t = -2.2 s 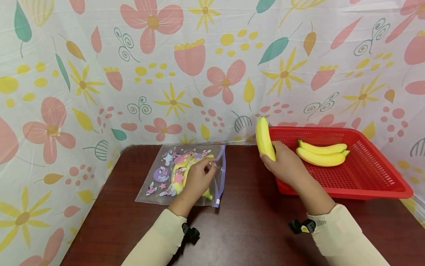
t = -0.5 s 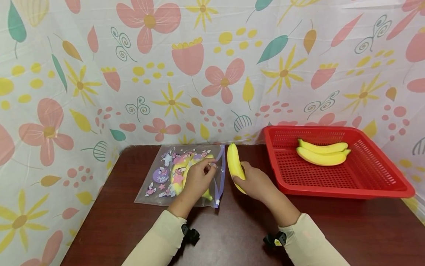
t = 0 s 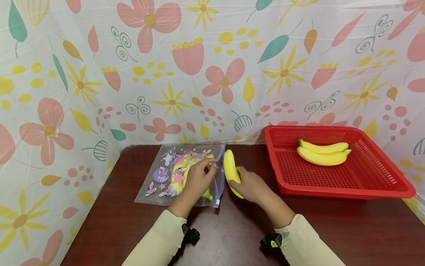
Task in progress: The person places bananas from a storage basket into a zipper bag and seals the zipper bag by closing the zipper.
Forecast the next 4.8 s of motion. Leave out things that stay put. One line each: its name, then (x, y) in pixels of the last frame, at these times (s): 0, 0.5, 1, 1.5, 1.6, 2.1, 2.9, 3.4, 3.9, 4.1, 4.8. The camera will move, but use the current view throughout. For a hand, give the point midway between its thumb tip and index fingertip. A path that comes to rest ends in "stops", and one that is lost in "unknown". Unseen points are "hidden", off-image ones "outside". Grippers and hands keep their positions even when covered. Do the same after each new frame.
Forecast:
yellow banana: (231, 174) (226, 177) (221, 177) (219, 178) (218, 178) (214, 179) (207, 178) (204, 178) (200, 177) (199, 177) (194, 174)
right hand: (240, 175) (234, 178) (228, 176) (225, 176) (225, 177) (225, 176) (223, 177) (222, 178) (220, 180) (218, 181) (222, 185)

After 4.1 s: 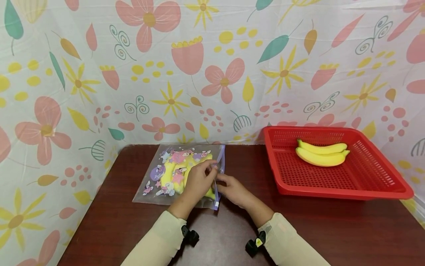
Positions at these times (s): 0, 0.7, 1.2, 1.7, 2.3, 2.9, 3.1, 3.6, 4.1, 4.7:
yellow banana: (197, 177) (192, 174) (189, 172) stops
right hand: (217, 181) (220, 185) (221, 181) (227, 175) (241, 166) (261, 159) (267, 158) (283, 155) (296, 155) (307, 154)

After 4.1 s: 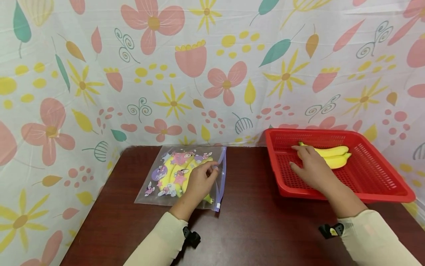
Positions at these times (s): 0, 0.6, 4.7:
right hand: (297, 157) (309, 156) (319, 166)

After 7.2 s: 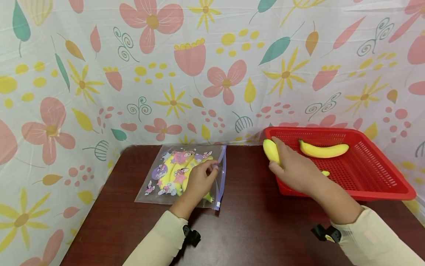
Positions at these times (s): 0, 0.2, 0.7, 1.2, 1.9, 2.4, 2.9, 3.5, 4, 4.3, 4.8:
yellow banana: (287, 163) (279, 164) (259, 165) (246, 174) (236, 187) (230, 186) (222, 183) (215, 184) (213, 183) (208, 182) (200, 181)
right hand: (278, 151) (273, 153) (258, 157) (249, 160) (241, 168) (236, 169) (228, 171) (225, 172) (225, 172) (225, 174) (222, 177)

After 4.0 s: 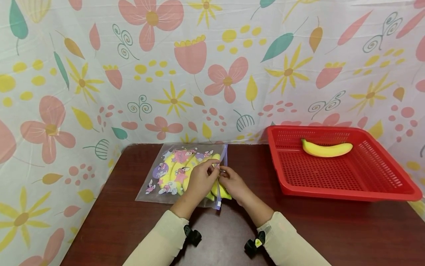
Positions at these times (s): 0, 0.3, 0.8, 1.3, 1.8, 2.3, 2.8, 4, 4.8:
yellow banana: (214, 183) (209, 181) (200, 180) (194, 178) stops
right hand: (226, 172) (226, 174) (223, 177) (222, 177) (222, 178) (224, 178) (228, 174) (243, 160) (256, 150)

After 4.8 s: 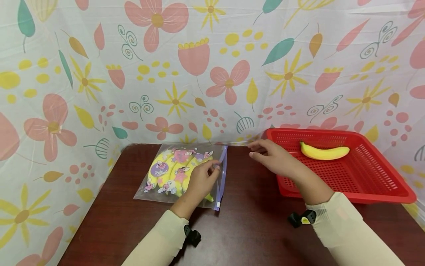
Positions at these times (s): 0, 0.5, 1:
right hand: (256, 151) (267, 146) (280, 139)

